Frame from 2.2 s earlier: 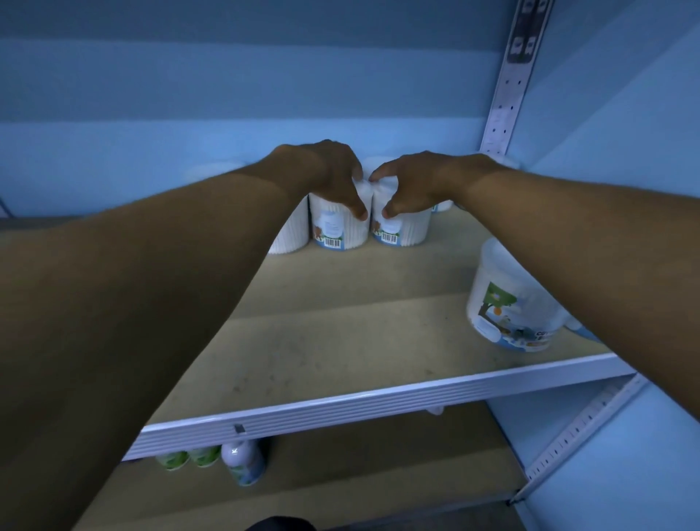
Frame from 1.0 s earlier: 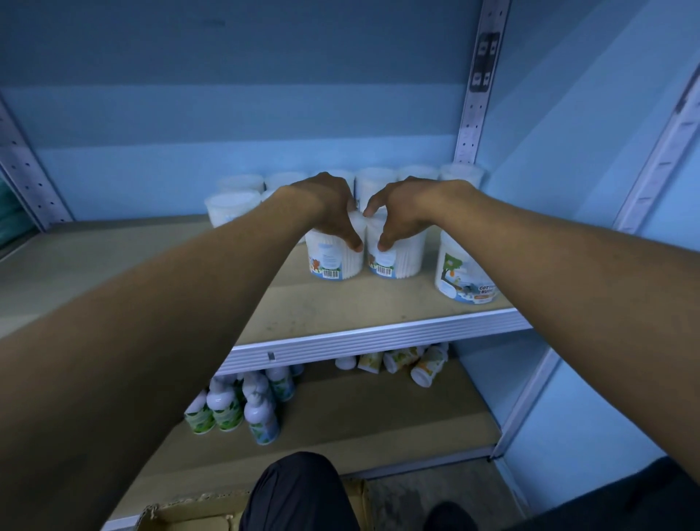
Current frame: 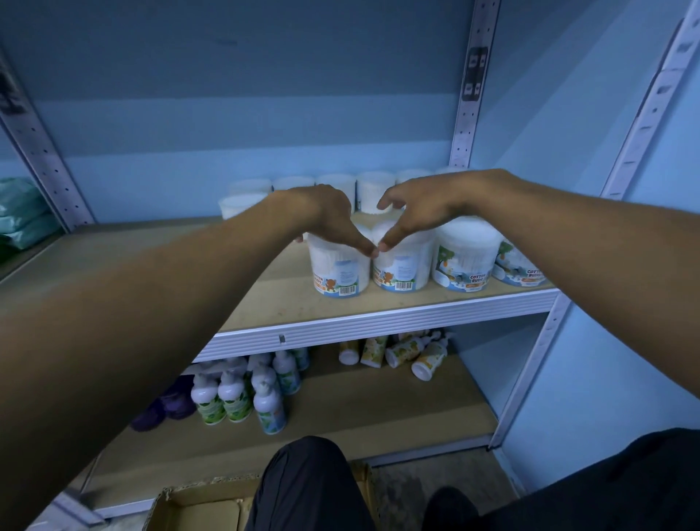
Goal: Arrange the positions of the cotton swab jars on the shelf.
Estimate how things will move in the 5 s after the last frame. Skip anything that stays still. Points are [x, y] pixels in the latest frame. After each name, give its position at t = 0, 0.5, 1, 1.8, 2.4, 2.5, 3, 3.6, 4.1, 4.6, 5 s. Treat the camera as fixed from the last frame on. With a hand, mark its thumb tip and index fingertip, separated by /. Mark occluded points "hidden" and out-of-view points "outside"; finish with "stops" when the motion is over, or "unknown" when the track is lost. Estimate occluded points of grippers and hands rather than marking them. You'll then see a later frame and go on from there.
cotton swab jar: [401, 259] [401, 259] [402, 258] [404, 262] [406, 264] [406, 264] [406, 264] [407, 262] [395, 274] stops
cotton swab jar: [241, 207] [241, 207] [241, 207] [241, 207] [241, 207] [241, 207] [241, 207] [241, 207] [241, 207] [241, 207] [248, 220]
left hand: [377, 250]/[340, 226] [367, 259]/[339, 237] [366, 258]/[353, 215] [364, 265]/[355, 227] [358, 266]/[356, 226] [357, 266]/[355, 229] [362, 267]/[349, 238] [355, 258]/[344, 219] [271, 255]/[273, 214] [251, 234]/[247, 200] [260, 224]/[259, 191]
right hand: [374, 251]/[377, 207] [384, 251]/[380, 221] [380, 245]/[382, 211] [390, 254]/[377, 224] [395, 258]/[380, 226] [396, 258]/[379, 227] [400, 260]/[379, 228] [378, 243]/[369, 210] [314, 222]/[320, 192] [275, 202]/[285, 173] [270, 211]/[272, 188]

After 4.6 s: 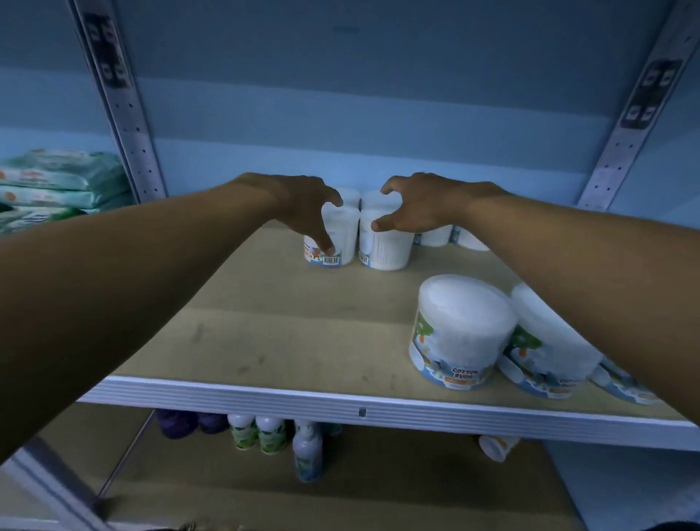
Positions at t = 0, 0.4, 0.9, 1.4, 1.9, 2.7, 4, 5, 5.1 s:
cotton swab jar: [330, 235] [329, 237] [325, 247] [305, 276] [291, 302] [287, 308] [280, 315] stops
cotton swab jar: [386, 239] [385, 239] [383, 249] [372, 284] [363, 325] [369, 335] [361, 339] [361, 333] [362, 332]
left hand: [337, 258]/[335, 213] [345, 244]/[347, 203] [341, 248]/[345, 206] [321, 282]/[324, 232] [312, 318]/[306, 257] [303, 305]/[290, 246] [302, 311]/[280, 240] [297, 313]/[287, 258] [300, 316]/[289, 260]
right hand: [371, 223]/[384, 188] [359, 230]/[363, 203] [360, 238]/[359, 210] [345, 275]/[341, 235] [343, 320]/[329, 258] [331, 311]/[347, 268] [336, 338]/[337, 283] [334, 330]/[336, 282] [336, 329]/[336, 285]

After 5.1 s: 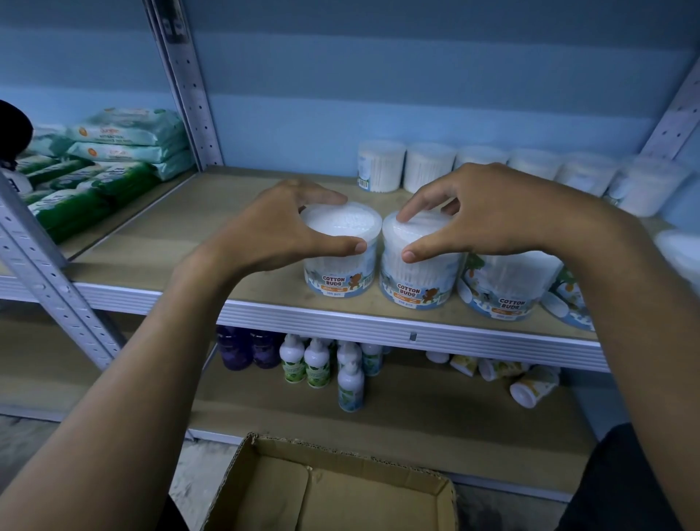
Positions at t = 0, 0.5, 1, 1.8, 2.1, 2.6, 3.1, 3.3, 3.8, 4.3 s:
cotton swab jar: [340, 251] [343, 251] [342, 250] [373, 262] [373, 262] hidden hidden hidden hidden hidden
cotton swab jar: [419, 262] [421, 261] [421, 261] [444, 277] stops
cotton swab jar: [586, 176] [586, 176] [586, 176] [586, 176] [586, 176] [586, 176] [583, 181] [581, 182] [580, 183] [591, 194]
cotton swab jar: [646, 186] [646, 186] [646, 186] [646, 186] [646, 186] [646, 186] [648, 187] [646, 187] [648, 189] [671, 201]
left hand: [364, 246]/[349, 201] [364, 244]/[349, 201] [365, 245]/[350, 201] [529, 159]/[517, 121] [584, 156]/[570, 123] [621, 171]/[609, 136] [619, 177]/[610, 148] [617, 176]/[608, 148] [613, 185]/[605, 152] [639, 181]/[610, 160]
right hand: [399, 255]/[395, 220] [407, 259]/[395, 222] [407, 259]/[395, 220] [624, 185]/[610, 163] [650, 175]/[648, 143] [637, 174]/[653, 132] [626, 175]/[634, 138] [623, 174]/[632, 139] [630, 178]/[631, 147] [650, 184]/[646, 159]

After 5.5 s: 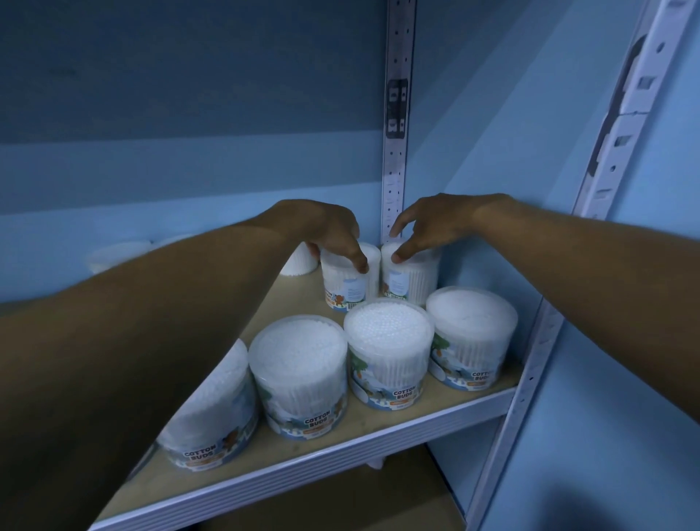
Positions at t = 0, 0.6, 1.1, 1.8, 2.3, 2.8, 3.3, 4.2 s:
cotton swab jar: [351, 277] [351, 281] [350, 283] [349, 279] [348, 279] [348, 279] [349, 283] [357, 292]
left hand: [368, 269]/[353, 242] [381, 268]/[359, 235] [375, 275]/[344, 251] [373, 271]/[347, 246] [374, 271]/[349, 248] [373, 272]/[348, 249] [376, 278]/[347, 252] [392, 287]/[355, 271]
right hand: [390, 258]/[391, 238] [385, 256]/[393, 236] [409, 268]/[384, 237] [399, 265]/[378, 229] [398, 264]/[383, 230] [391, 261]/[378, 238] [395, 267]/[378, 245] [414, 286]/[390, 261]

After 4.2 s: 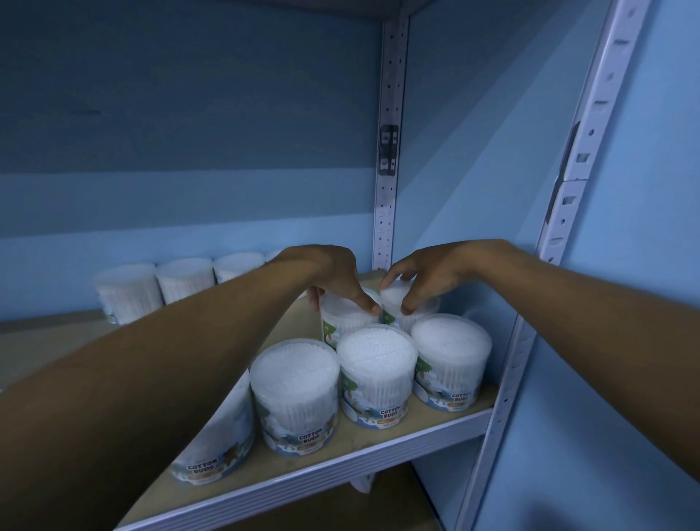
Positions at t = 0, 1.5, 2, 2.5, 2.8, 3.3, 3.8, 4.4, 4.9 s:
cotton swab jar: [280, 257] [280, 257] [280, 257] [234, 281] [235, 282] [235, 287] [231, 300] [219, 322] [207, 326]
cotton swab jar: [295, 285] [295, 285] [295, 285] [287, 275] [289, 275] [290, 281] [293, 294] [290, 313] [286, 317]
left hand: [381, 314]/[348, 297] [330, 293]/[310, 278] [254, 287]/[252, 251] [257, 283]/[254, 247] [253, 286]/[254, 249] [254, 290]/[255, 254] [249, 303]/[251, 268] [243, 322]/[247, 282] [214, 333]/[239, 276]
right hand: [401, 313]/[380, 289] [341, 290]/[339, 269] [280, 276]/[285, 248] [271, 275]/[279, 240] [271, 269]/[275, 243] [274, 275]/[275, 250] [277, 289]/[274, 262] [275, 308]/[270, 279] [261, 312]/[268, 283]

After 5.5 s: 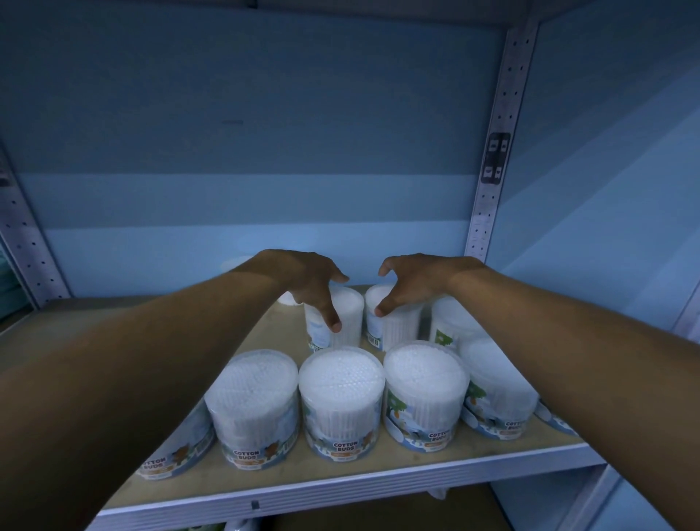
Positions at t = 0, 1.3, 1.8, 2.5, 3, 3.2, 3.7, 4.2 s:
left hand: [344, 328]/[346, 277] [342, 321]/[346, 289] [352, 311]/[337, 269] [350, 313]/[330, 276] [350, 316]/[330, 285] [350, 317]/[330, 285] [357, 318]/[334, 297] [360, 323]/[339, 301]
right hand: [379, 312]/[383, 271] [369, 315]/[380, 289] [373, 310]/[371, 272] [370, 308]/[366, 266] [368, 307]/[362, 280] [368, 309]/[362, 282] [375, 318]/[368, 289] [383, 333]/[374, 302]

